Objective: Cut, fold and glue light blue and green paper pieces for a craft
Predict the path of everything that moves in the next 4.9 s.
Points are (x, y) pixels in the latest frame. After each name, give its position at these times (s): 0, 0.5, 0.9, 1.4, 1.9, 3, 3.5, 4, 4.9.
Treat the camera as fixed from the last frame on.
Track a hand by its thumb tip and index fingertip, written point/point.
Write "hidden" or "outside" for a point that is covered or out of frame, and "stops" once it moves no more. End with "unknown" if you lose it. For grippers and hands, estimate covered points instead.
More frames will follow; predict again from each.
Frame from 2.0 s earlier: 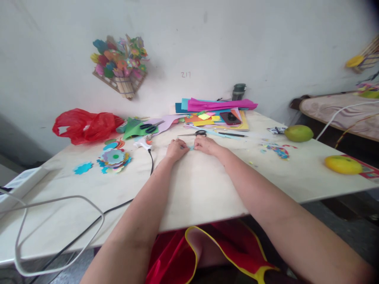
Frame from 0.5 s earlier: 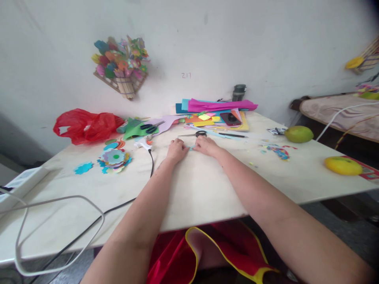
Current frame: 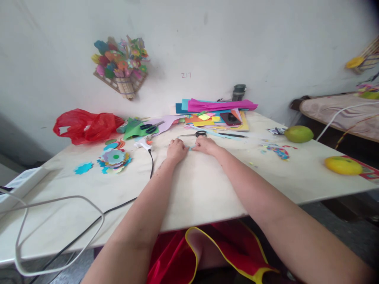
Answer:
left hand: (187, 148)/(184, 149) (187, 147)/(186, 144) (188, 148)/(186, 142) (186, 149)/(184, 142) (187, 147)/(188, 141) (191, 154)/(191, 153) (196, 155)/(195, 151) (198, 155)/(197, 149) (200, 154)/(198, 149)
right hand: (192, 149)/(197, 148) (191, 149)/(198, 150) (192, 149)/(197, 149) (199, 149)/(202, 149) (198, 149)/(201, 149) (199, 150)/(202, 150) (198, 149)/(202, 149) (202, 150)/(205, 149) (203, 150)/(203, 149)

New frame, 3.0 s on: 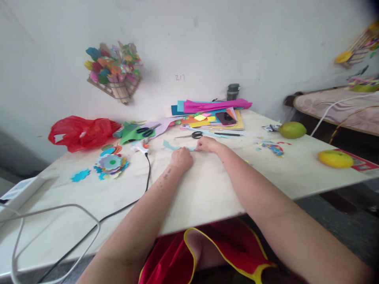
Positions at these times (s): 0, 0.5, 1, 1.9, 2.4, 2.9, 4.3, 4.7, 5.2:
left hand: (188, 155)/(187, 154) (193, 156)/(192, 152) (194, 156)/(193, 150) (197, 155)/(194, 150) (197, 155)/(194, 151) (198, 155)/(196, 151) (198, 155)/(198, 151) (198, 155)/(193, 151) (199, 155)/(191, 150)
right hand: (195, 151)/(199, 151) (195, 150)/(198, 150) (198, 150)/(201, 150) (199, 150)/(200, 150) (199, 151)/(201, 150) (200, 150)/(203, 151) (201, 143)/(201, 145) (197, 149)/(196, 151) (197, 151)/(198, 152)

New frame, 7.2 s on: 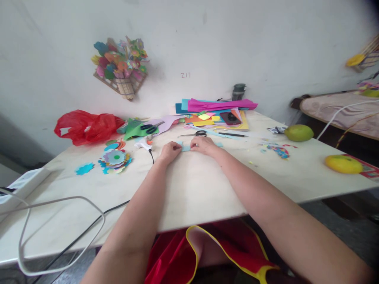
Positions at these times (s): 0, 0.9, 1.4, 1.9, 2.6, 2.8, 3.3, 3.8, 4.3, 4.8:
left hand: (181, 149)/(181, 148) (182, 150)/(180, 149) (180, 150)/(179, 150) (178, 150)/(177, 151) (178, 149)/(175, 153) (177, 149)/(174, 152) (181, 148)/(178, 141) (181, 148)/(177, 142) (197, 153)/(192, 145) (201, 154)/(188, 148)
right hand: (192, 149)/(192, 148) (190, 148)/(191, 149) (188, 149)/(192, 149) (186, 148)/(191, 150) (185, 149)/(191, 150) (184, 149)/(191, 150) (184, 149)/(190, 150) (192, 149)/(195, 149) (193, 148)/(195, 148) (193, 146)/(194, 139)

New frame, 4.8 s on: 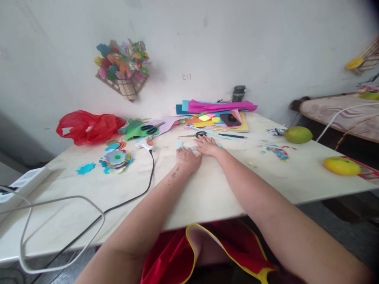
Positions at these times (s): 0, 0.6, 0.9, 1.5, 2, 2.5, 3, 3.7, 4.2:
left hand: (201, 155)/(188, 149) (190, 153)/(176, 148) (192, 150)/(187, 142) (200, 155)/(195, 148) (190, 151)/(185, 145) (195, 152)/(192, 146) (194, 152)/(191, 147) (190, 152)/(191, 148) (184, 150)/(184, 147)
right hand: (194, 147)/(194, 140) (201, 143)/(201, 137) (199, 143)/(200, 137) (207, 140)/(207, 134) (207, 145)/(203, 145) unknown

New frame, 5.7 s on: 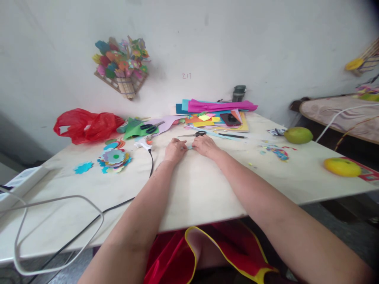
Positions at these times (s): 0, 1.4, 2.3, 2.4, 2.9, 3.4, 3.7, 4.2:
left hand: (185, 149)/(188, 149) (184, 150)/(184, 150) (184, 149)/(181, 151) (184, 149)/(181, 151) (183, 149)/(180, 151) (181, 150)/(177, 151) (178, 150)/(174, 152) (176, 150)/(173, 152)
right hand: (194, 147)/(193, 147) (191, 148)/(192, 148) (190, 147)/(193, 149) (190, 148)/(193, 149) (189, 148)/(193, 149) stops

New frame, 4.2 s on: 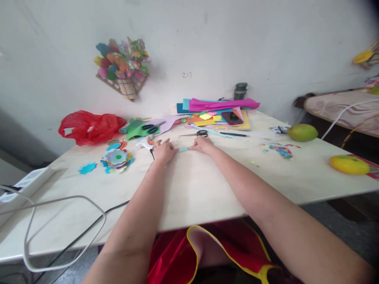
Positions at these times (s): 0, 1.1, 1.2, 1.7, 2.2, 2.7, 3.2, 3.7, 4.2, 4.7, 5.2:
left hand: (177, 149)/(174, 151) (180, 149)/(178, 150) (180, 149)/(177, 151) (180, 149)/(176, 152) (178, 149)/(176, 151) (176, 150)/(173, 153) (174, 152)/(173, 153) (171, 152)/(170, 152) (176, 149)/(172, 143) (177, 150)/(172, 141) (180, 150)/(175, 141)
right hand: (188, 148)/(194, 148) (194, 148)/(198, 147) (194, 148)/(196, 145) (188, 147)/(189, 147) (181, 155)/(179, 147) (181, 156)/(178, 148) (181, 156)/(178, 148) (181, 157)/(176, 151) (180, 157)/(176, 150) (184, 156)/(181, 147) (191, 150)/(188, 147)

